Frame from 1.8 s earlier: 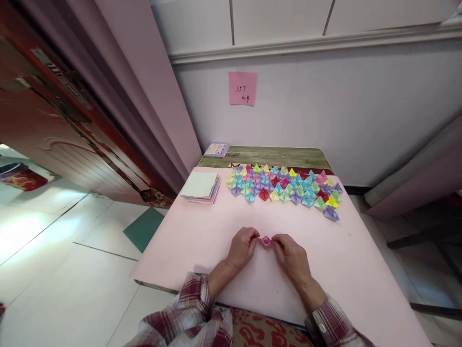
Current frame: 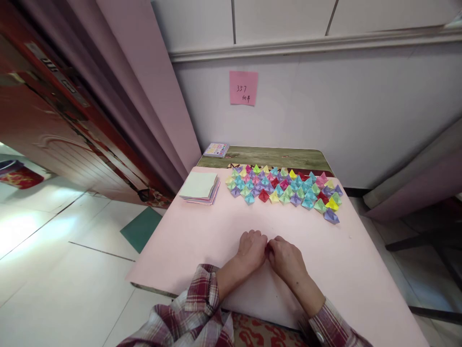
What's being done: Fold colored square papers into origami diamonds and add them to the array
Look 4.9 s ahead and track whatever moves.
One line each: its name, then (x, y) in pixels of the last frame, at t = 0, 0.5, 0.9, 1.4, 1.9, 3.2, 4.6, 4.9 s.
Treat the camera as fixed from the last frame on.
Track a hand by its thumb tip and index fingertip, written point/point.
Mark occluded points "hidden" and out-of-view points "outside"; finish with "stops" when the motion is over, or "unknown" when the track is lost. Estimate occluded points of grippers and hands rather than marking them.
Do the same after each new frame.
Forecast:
pink origami diamond: (265, 246) (266, 246) (250, 225) (235, 204) (239, 200) stops
pale green origami paper: (199, 185) (199, 185) (199, 185) (199, 185) (199, 185) (199, 185) (233, 192) (273, 239)
left hand: (263, 247)/(264, 249) (261, 245)/(263, 249) (262, 247)/(265, 249) (233, 206)/(233, 209) (231, 198)/(234, 200) (208, 199)/(204, 199) (243, 204)/(246, 203) (268, 257)/(273, 257)
right hand: (273, 249)/(270, 254) (267, 246)/(270, 252) (269, 247)/(269, 251) (301, 247)/(299, 246) (298, 248)/(296, 247) (298, 250)/(298, 250) (303, 253)/(301, 253) (304, 254)/(307, 236)

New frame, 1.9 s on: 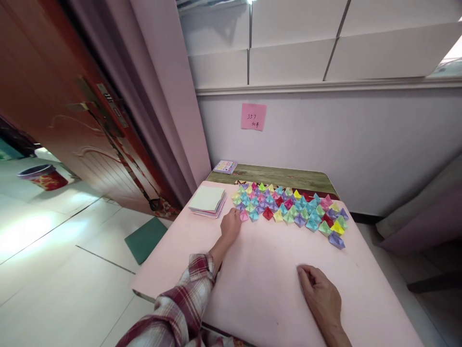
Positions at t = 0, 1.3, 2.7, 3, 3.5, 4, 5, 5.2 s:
pale green origami paper: (207, 199) (208, 198) (239, 207) (276, 257) (271, 257) (268, 258) (268, 255) (268, 251)
left hand: (237, 212)/(239, 215) (215, 212)/(212, 212) (248, 219)/(251, 218) (270, 276)/(275, 277) (251, 260)/(254, 261) (252, 272)/(260, 261) (252, 267)/(258, 263) (256, 260)/(256, 260)
right hand: (302, 270)/(300, 270) (302, 273)/(302, 273) (307, 277)/(305, 276) (308, 277)/(311, 258) (285, 264)/(280, 260) (290, 268)/(280, 259) (283, 267)/(282, 262) (282, 262)/(284, 262)

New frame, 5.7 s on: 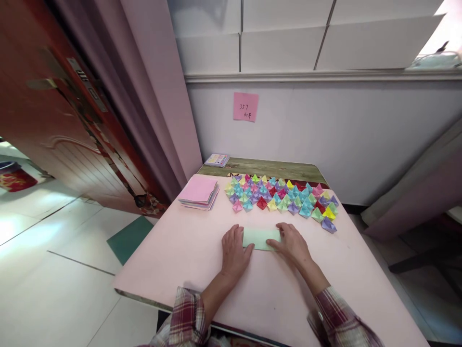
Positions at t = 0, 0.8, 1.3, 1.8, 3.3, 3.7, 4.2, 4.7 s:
pale green origami paper: (261, 238) (273, 216) (254, 215) (256, 213) (266, 225) (267, 223) (275, 238) (268, 224)
left hand: (249, 245)/(246, 231) (269, 225)/(268, 230) (254, 215)/(254, 214) (257, 216)/(260, 218) (260, 218)/(257, 214) (265, 222)/(265, 224) (273, 232)/(270, 235) (265, 221)/(267, 224)
right hand: (270, 239)/(275, 227) (276, 222)/(278, 220) (274, 225)/(277, 210) (270, 226)/(271, 226) (270, 226)/(268, 229) (269, 224)/(270, 226) (273, 222)/(273, 227) (278, 219)/(272, 224)

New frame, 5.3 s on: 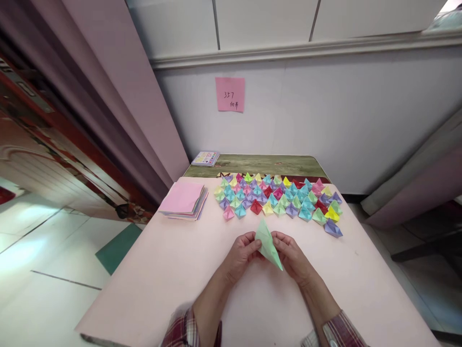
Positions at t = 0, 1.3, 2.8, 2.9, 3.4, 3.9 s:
pale green origami paper: (268, 245) (262, 279) (258, 261) stops
left hand: (263, 241)/(266, 241) (254, 249)/(263, 266) (246, 253)/(256, 256) (246, 253)/(256, 254) (256, 257)/(254, 259) (254, 254)/(253, 258)
right hand: (273, 240)/(267, 241) (278, 273)/(264, 266) (270, 267)/(266, 259) (270, 263)/(267, 258) (269, 252)/(268, 256) (267, 265)/(267, 255)

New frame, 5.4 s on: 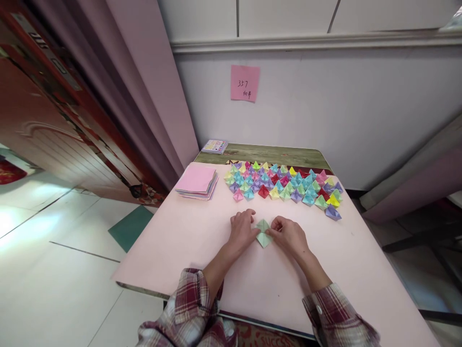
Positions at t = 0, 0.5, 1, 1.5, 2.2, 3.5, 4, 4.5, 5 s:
pale green origami paper: (263, 232) (271, 220) (265, 237) (264, 236) (265, 225) (270, 222) (272, 218) stops
left hand: (257, 230)/(257, 217) (261, 223)/(265, 223) (257, 242)/(260, 241) (256, 238)/(259, 241) (252, 236)/(251, 227) (266, 210)/(265, 217) (272, 218)/(269, 219) (270, 217)/(270, 214) (271, 218)/(271, 215)
right hand: (270, 230)/(273, 231) (281, 222)/(276, 221) (275, 241)/(272, 237) (271, 236)/(271, 232) (266, 225)/(274, 230) (275, 217)/(274, 221) (278, 215)/(276, 217) stops

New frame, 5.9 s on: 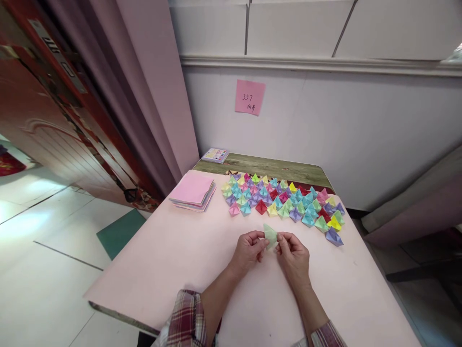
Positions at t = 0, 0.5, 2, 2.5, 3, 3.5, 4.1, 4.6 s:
pale green origami paper: (271, 236) (268, 244) (267, 244) (264, 238) (267, 238) (266, 238) (264, 247) (266, 240)
left hand: (270, 240)/(270, 238) (268, 241)/(269, 249) (273, 247)/(271, 249) (263, 235)/(266, 242) (269, 243)/(269, 243) (269, 243)/(267, 244) (267, 240)/(264, 246) (272, 245)/(264, 254)
right hand: (278, 237)/(277, 237) (273, 241)/(273, 244) (269, 243)/(266, 238) (273, 245)/(264, 239) (269, 244)/(268, 233) (269, 243)/(266, 238) (268, 244)/(268, 248) (272, 240)/(270, 240)

